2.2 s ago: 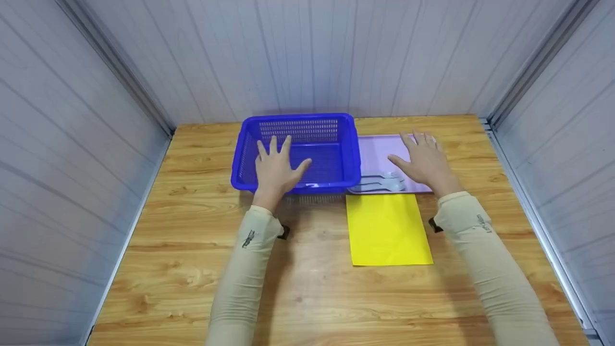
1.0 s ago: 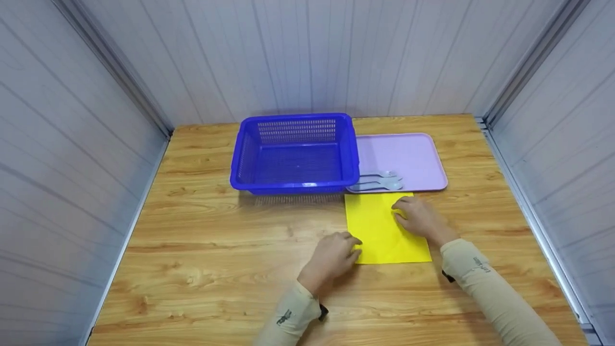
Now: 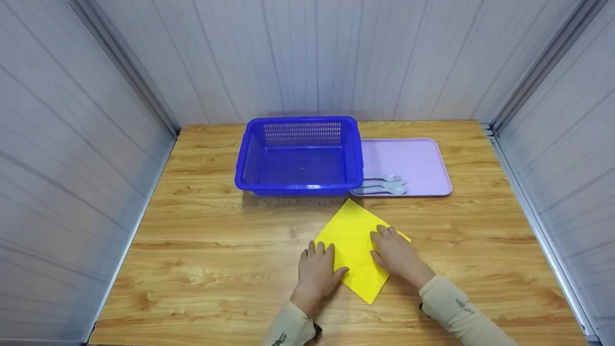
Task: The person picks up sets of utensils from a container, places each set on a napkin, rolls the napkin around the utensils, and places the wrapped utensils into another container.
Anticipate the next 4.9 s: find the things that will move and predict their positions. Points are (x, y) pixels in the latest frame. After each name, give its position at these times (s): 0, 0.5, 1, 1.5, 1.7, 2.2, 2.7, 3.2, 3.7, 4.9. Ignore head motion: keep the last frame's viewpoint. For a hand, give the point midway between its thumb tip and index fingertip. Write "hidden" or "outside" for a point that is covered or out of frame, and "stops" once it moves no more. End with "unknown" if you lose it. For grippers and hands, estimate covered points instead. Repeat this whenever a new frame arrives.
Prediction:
pale plastic spoon: (381, 192) (381, 192) (381, 192) (381, 192) (383, 190) (382, 192) (378, 198) (353, 218) (337, 235) (336, 242)
right hand: (369, 241) (361, 247) (363, 242) (364, 193) (363, 192) (364, 193) (363, 206) (348, 222) (334, 245) (332, 256)

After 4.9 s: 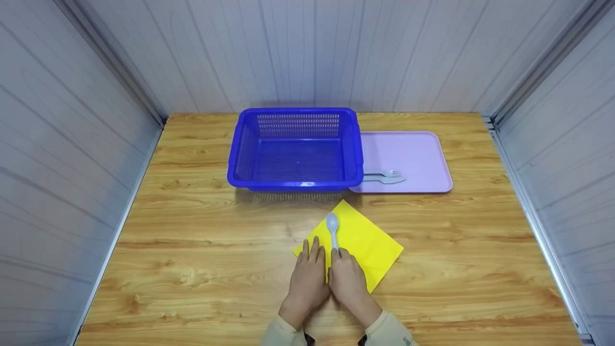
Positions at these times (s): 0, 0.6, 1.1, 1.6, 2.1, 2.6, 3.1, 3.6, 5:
pale plastic knife: (378, 179) (378, 179) (378, 179) (378, 179) (378, 179) (378, 179) (390, 179) (391, 181) (379, 205)
right hand: (330, 256) (329, 259) (331, 258) (332, 258) (339, 247) (369, 188) (357, 181) (361, 179) (367, 207)

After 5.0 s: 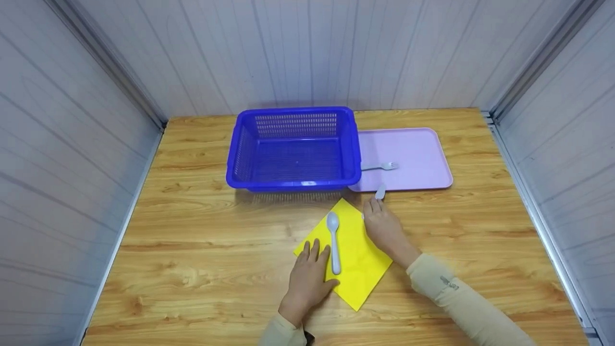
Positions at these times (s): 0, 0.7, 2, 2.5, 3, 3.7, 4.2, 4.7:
pale plastic knife: (378, 203) (349, 228) (344, 236) stops
right hand: (366, 205) (343, 236) (341, 254) (342, 256) (342, 257) (358, 232) (357, 173) (363, 175)

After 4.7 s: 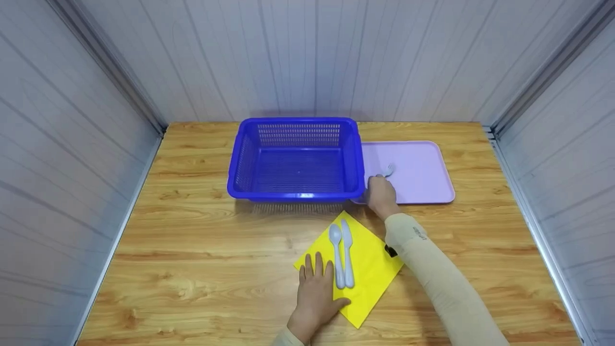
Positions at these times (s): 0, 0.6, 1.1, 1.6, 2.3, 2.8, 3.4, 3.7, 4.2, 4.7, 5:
pale plastic fork: (381, 178) (391, 179) (390, 177) (386, 197) (381, 229) (370, 244) (361, 252) stops
right hand: (365, 187) (382, 190) (387, 188) (385, 204) (379, 237) (367, 249) (355, 258) (357, 260) (357, 255) (362, 297) (364, 302)

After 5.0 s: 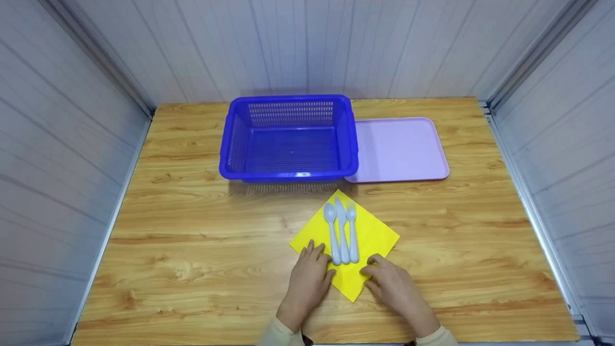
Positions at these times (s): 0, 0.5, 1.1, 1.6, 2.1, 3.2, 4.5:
left hand: (329, 264) (340, 272) (338, 284) (338, 284) (334, 261) (356, 264) (358, 265)
right hand: (359, 277) (360, 268) (353, 284) (348, 289) (355, 266) (360, 247) (358, 250)

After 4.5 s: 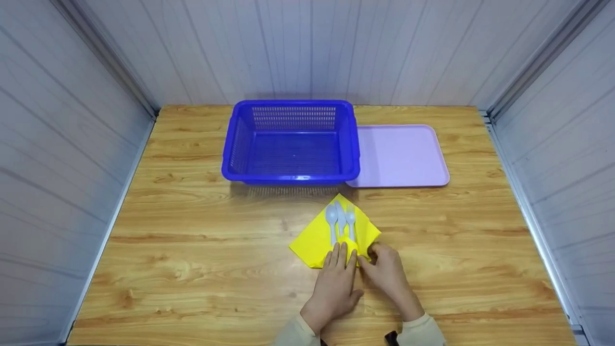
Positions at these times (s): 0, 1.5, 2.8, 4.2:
yellow napkin: (339, 238) (330, 236) (328, 233) (327, 231)
left hand: (357, 270) (341, 252) (342, 248) (336, 247)
right hand: (358, 254) (338, 244) (334, 239) (330, 241)

